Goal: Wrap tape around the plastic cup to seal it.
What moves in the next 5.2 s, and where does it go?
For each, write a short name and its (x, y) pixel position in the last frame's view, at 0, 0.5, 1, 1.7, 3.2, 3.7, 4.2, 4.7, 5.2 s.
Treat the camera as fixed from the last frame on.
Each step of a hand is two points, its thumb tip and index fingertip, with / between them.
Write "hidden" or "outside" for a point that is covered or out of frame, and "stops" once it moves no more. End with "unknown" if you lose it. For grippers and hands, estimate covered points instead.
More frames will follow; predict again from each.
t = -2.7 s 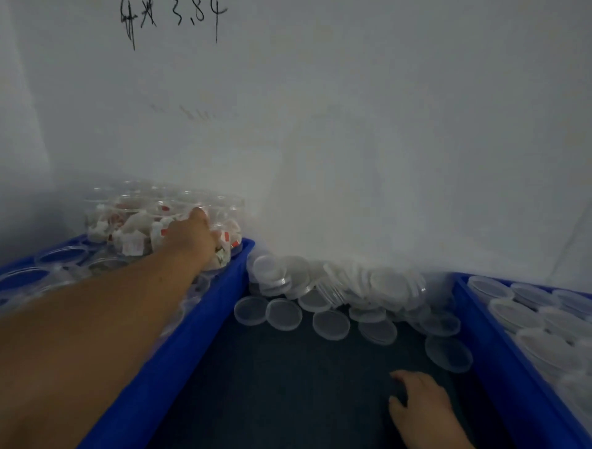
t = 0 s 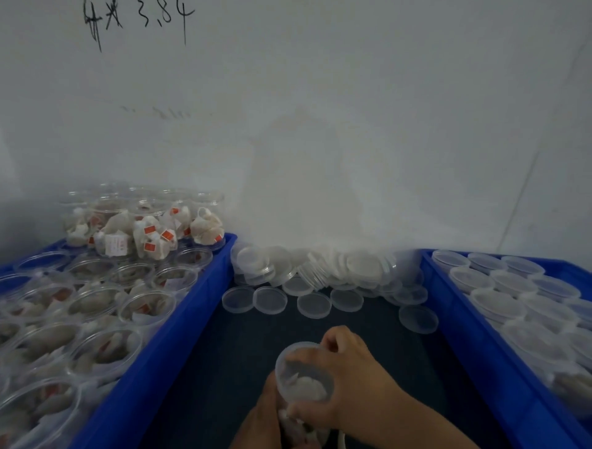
clear plastic cup of tea bags: (303, 407) (302, 411) (303, 409) (301, 413) outside outside (309, 441) outside outside
translucent round plastic lid: (305, 372) (304, 375) (305, 377) (302, 382) (307, 391) (307, 391) (307, 391) (314, 406) (323, 448)
roll of clear tape: (341, 441) (341, 441) (341, 441) (341, 441) outside outside (389, 448) outside outside
right hand: (287, 418)/(280, 362) (279, 417)/(297, 326) (290, 416)/(314, 322) (289, 427)/(297, 321) outside outside (346, 444)/(343, 437) outside outside

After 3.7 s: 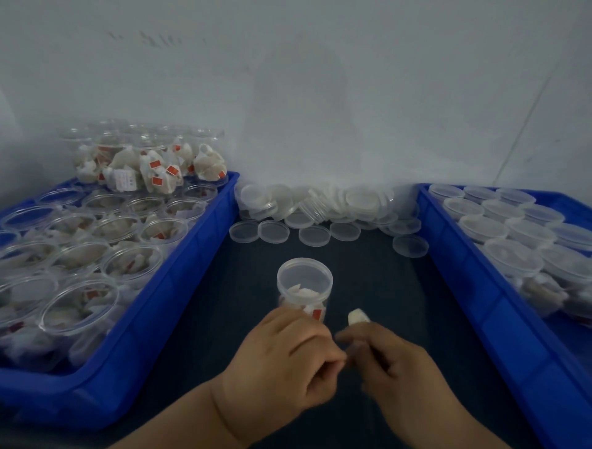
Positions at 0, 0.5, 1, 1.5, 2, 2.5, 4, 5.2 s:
clear plastic cup of tea bags: (304, 298) (305, 302) (309, 325) (311, 349) (308, 361) (310, 374) (318, 387) (332, 402)
translucent round plastic lid: (304, 277) (305, 279) (307, 265) (311, 276) (309, 281) (313, 287) (319, 296) (329, 302)
roll of clear tape: (364, 335) (365, 301) (366, 284) (375, 291) (374, 292) (387, 324) (421, 350) (429, 345)
left hand: (336, 357)/(330, 360) (331, 330)/(280, 245) (321, 306)/(300, 256) (358, 343)/(305, 261) (356, 331)/(305, 262) (340, 311)/(308, 267) (329, 311)/(301, 250) (344, 318)/(318, 256)
right hand: (350, 349)/(331, 335) (336, 317)/(334, 317) (343, 305)/(343, 309) (348, 298)/(346, 306) (344, 302)/(349, 310) (345, 312)/(352, 314) (395, 317)/(367, 245) (379, 310)/(377, 241)

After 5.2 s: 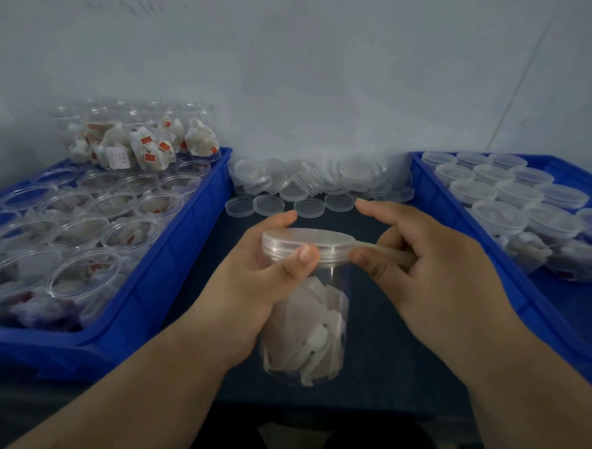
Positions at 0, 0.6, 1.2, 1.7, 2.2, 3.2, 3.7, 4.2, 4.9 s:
clear plastic cup of tea bags: (306, 313) (312, 313) (312, 309) (297, 310) (311, 315) (298, 324) hidden hidden (290, 318)
translucent round plastic lid: (309, 242) (311, 238) (315, 240) (294, 244) (310, 241) (302, 253) hidden hidden (292, 251)
roll of clear tape: (385, 255) (391, 248) (389, 254) (382, 254) (391, 251) (374, 266) (385, 272) (383, 273) (369, 276)
left hand: (322, 253)/(304, 213) (314, 242)/(298, 217) (320, 261)/(304, 211) (313, 260)/(278, 197) (319, 270)/(299, 213) (309, 263)/(282, 230) unknown
right hand: (357, 250)/(357, 192) (366, 239)/(370, 180) (360, 245)/(364, 184) (385, 247)/(371, 173) (358, 244)/(361, 178) (366, 267)/(355, 210) (352, 259)/(352, 210) (351, 261)/(353, 202) (378, 257)/(357, 200)

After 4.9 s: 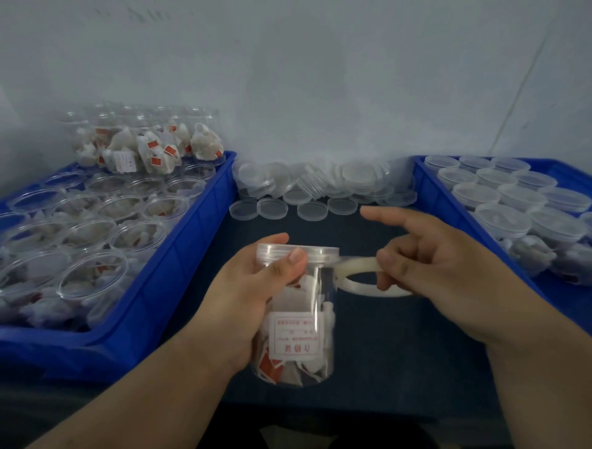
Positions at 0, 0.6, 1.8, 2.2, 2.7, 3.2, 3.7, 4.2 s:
clear plastic cup of tea bags: (296, 318) (312, 310) (313, 320) (313, 319) (298, 325) (307, 318) (298, 322) (302, 323)
translucent round plastic lid: (298, 253) (321, 240) (319, 253) (314, 257) (305, 266) (319, 260) (301, 256) (304, 259)
roll of clear tape: (373, 277) (394, 256) (392, 270) (383, 275) (373, 287) (375, 268) (366, 262) (359, 256)
left hand: (305, 265)/(294, 234) (317, 254)/(315, 228) (334, 291)/(311, 232) (357, 303)/(288, 197) (342, 296)/(304, 242) (361, 307)/(320, 244) (339, 284)/(304, 235) (341, 299)/(308, 243)
right hand: (382, 258)/(361, 203) (370, 255)/(356, 195) (364, 271)/(352, 220) (349, 280)/(353, 256) (343, 285)/(332, 289) (349, 266)/(343, 254) (356, 269)/(349, 290) (349, 260)/(360, 285)

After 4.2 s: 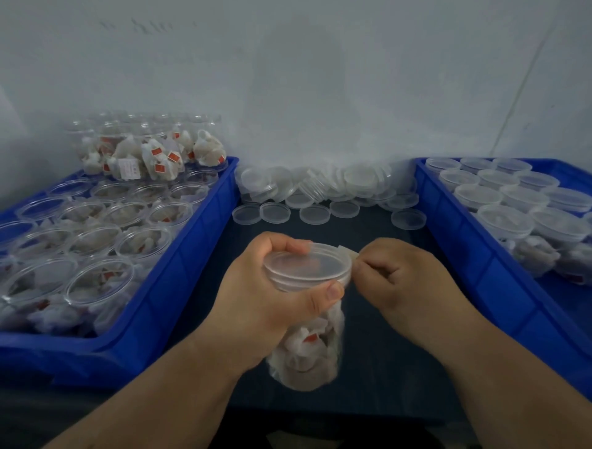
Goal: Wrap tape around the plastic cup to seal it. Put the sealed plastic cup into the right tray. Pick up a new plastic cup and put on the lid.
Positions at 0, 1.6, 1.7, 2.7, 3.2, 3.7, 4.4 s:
clear plastic cup of tea bags: (307, 327) (304, 361) (307, 367) (495, 271) (539, 249) hidden hidden
translucent round plastic lid: (308, 263) (323, 303) (327, 311) (511, 239) (560, 220) hidden hidden
roll of clear tape: (363, 259) hidden (379, 320) stops
right hand: (352, 264)/(364, 288) (344, 342)/(299, 277) (329, 360)/(289, 275) unknown

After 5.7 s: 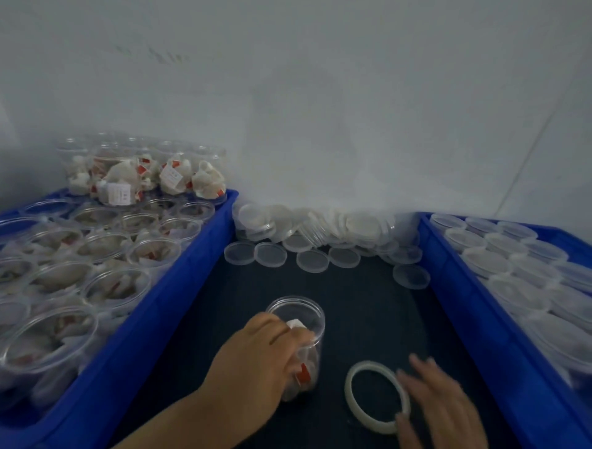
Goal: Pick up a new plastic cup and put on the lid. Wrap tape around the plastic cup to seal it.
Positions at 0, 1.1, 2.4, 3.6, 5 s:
translucent round plastic lid: (412, 276) (405, 273) (303, 319) stops

